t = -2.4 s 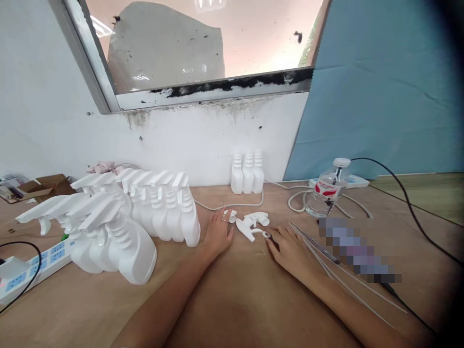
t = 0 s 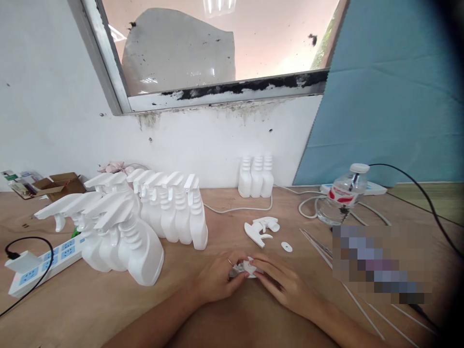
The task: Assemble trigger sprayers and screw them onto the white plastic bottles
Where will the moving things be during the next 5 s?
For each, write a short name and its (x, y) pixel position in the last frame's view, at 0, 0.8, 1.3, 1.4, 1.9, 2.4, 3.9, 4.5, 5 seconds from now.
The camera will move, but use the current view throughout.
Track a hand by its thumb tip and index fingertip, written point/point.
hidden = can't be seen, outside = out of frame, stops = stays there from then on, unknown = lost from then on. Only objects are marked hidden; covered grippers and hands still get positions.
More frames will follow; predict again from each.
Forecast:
thin translucent dip tube: hidden hidden hidden hidden hidden (346, 286) (335, 264) (307, 289) (305, 296)
left hand: (246, 275)/(249, 263) (250, 282)/(253, 269) (251, 282)/(252, 273) (250, 282)/(252, 273) (249, 281)/(250, 272) (246, 275)/(247, 268) stops
right hand: (261, 274)/(249, 263) (256, 277)/(247, 266) (256, 277)/(249, 272) (256, 278)/(249, 272) (256, 278)/(250, 275) (307, 236)/(305, 236) (318, 222)/(309, 214) (282, 244)/(281, 253) (278, 276)/(269, 265)

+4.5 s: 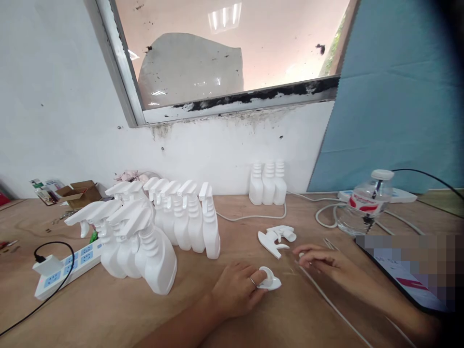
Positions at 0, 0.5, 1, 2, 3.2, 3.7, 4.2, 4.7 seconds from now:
white trigger sprayer head: (270, 280) (269, 279) (270, 280) (278, 287) (277, 286) (276, 287) (270, 284) (267, 284)
thin translucent dip tube: (334, 306) (331, 314) (331, 316) (324, 248) (292, 238) (292, 246) (287, 241) (284, 241)
left hand: (265, 291)/(265, 280) (265, 290)/(265, 279) (266, 290)/(265, 279) (273, 297)/(276, 283) (273, 296)/(276, 281) (273, 296)/(276, 283) (270, 296)/(264, 278) (270, 296)/(265, 277)
right hand: (302, 255)/(301, 265) (299, 290)/(288, 278) (298, 285)/(294, 290) (285, 273)/(277, 279) (278, 274)/(276, 279) (276, 276)/(276, 285) stops

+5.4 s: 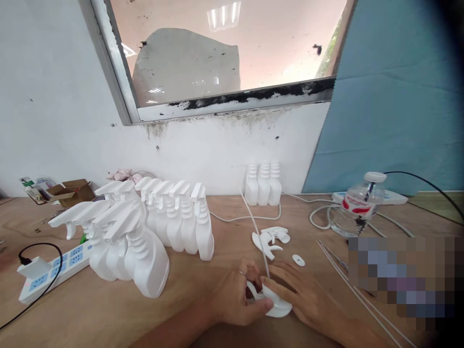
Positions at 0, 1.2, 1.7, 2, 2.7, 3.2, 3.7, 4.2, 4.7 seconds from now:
white trigger sprayer head: (276, 303) (371, 246) (338, 241) (317, 237) (270, 229) (260, 232) (262, 236) stops
white plastic bottle: (252, 188) (262, 205) (240, 258) (237, 259) (262, 285) (261, 293) (260, 291) stops
left hand: (270, 301)/(259, 280) (266, 220)/(250, 200) (222, 281)/(226, 250) (219, 281)/(224, 252) (260, 318)/(250, 269) (272, 228)/(259, 200) (270, 234)/(270, 227) (267, 234)/(268, 227) (266, 234)/(268, 226)
right hand: (284, 288)/(263, 281) (343, 240)/(347, 224) unknown

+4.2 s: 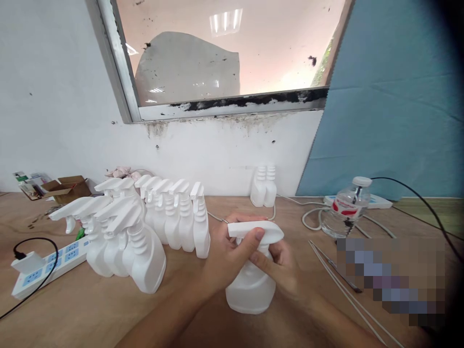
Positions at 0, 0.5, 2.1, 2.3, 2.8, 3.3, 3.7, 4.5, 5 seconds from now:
white trigger sprayer head: (255, 232) (256, 232) (265, 245) (209, 228) (159, 214) (156, 206) (149, 213) stops
white trigger sprayer head: (263, 246) (263, 246) (263, 246) (263, 246) (263, 246) (263, 246) (263, 246) (263, 246) (254, 273)
white plastic bottle: (251, 284) (251, 285) (256, 298) (213, 276) (164, 264) (169, 256) (167, 260) stops
left hand: (262, 228)/(262, 223) (261, 229)/(262, 222) (250, 247)/(257, 231) (199, 232)/(201, 227) (155, 214)/(144, 229) (160, 210)/(148, 217) (237, 234)/(230, 235) (268, 256)/(265, 239) (247, 270)/(247, 253)
right hand: (251, 250)/(245, 239) (252, 249)/(245, 233) (241, 271)/(233, 238) (225, 292)/(220, 240) (222, 307)/(204, 280) (221, 307)/(205, 282) (248, 292)/(237, 289) (289, 257)/(281, 255) (285, 258)/(281, 255)

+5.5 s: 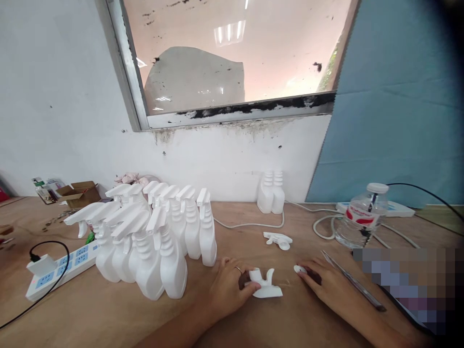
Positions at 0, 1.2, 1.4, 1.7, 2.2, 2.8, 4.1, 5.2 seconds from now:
white trigger sprayer head: (265, 287) (263, 294) (264, 294) (264, 294) (264, 294) (266, 295) (252, 268) (250, 271)
thin translucent dip tube: hidden hidden hidden hidden hidden hidden (366, 314) (308, 239)
small white ring gasket: (297, 269) (264, 285) (265, 285) (268, 284) hidden hidden hidden hidden
left hand: (259, 287)/(257, 272) (275, 307)/(265, 284) (274, 306)/(265, 287) (270, 305)/(269, 296) (268, 305)/(269, 296) (269, 304)/(275, 300) (246, 277)/(246, 267) (247, 279)/(249, 270)
right hand: (298, 268)/(296, 269) (278, 303)/(263, 287) (278, 303)/(266, 287) (278, 304)/(264, 288) (277, 306)/(262, 288) (277, 306)/(261, 288) (333, 266)/(336, 271) (298, 241)/(286, 239)

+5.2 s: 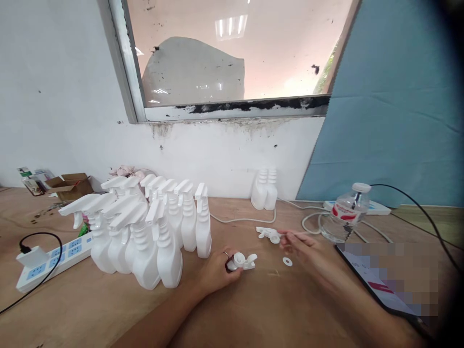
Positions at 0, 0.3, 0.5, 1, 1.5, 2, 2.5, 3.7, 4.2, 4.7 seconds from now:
white trigger sprayer head: (243, 262) (243, 262) (243, 262) (242, 263) (238, 262) (279, 253) (347, 241) hidden (311, 209) (271, 228)
white plastic bottle: (259, 191) (259, 191) (259, 191) (259, 191) (259, 191) (259, 191) (262, 189) (238, 261) (264, 267) (266, 276)
thin translucent dip tube: (297, 232) (261, 221) (261, 218) (253, 225) (248, 227) (269, 220) hidden hidden (303, 230) hidden
left hand: (240, 269)/(242, 261) (241, 270)/(246, 261) (241, 271)/(247, 259) (241, 270)/(248, 255) (242, 269)/(246, 260) (282, 262)/(278, 248) (269, 201)/(254, 190) (219, 274)/(222, 255) (248, 285)/(247, 261) (254, 298)/(252, 273)
right hand: (288, 234)/(277, 233) (248, 235)/(247, 246) (245, 237)/(245, 248) (241, 246)/(242, 253) (238, 251)/(238, 260) (282, 261)/(277, 252) (350, 239)/(348, 236) unknown

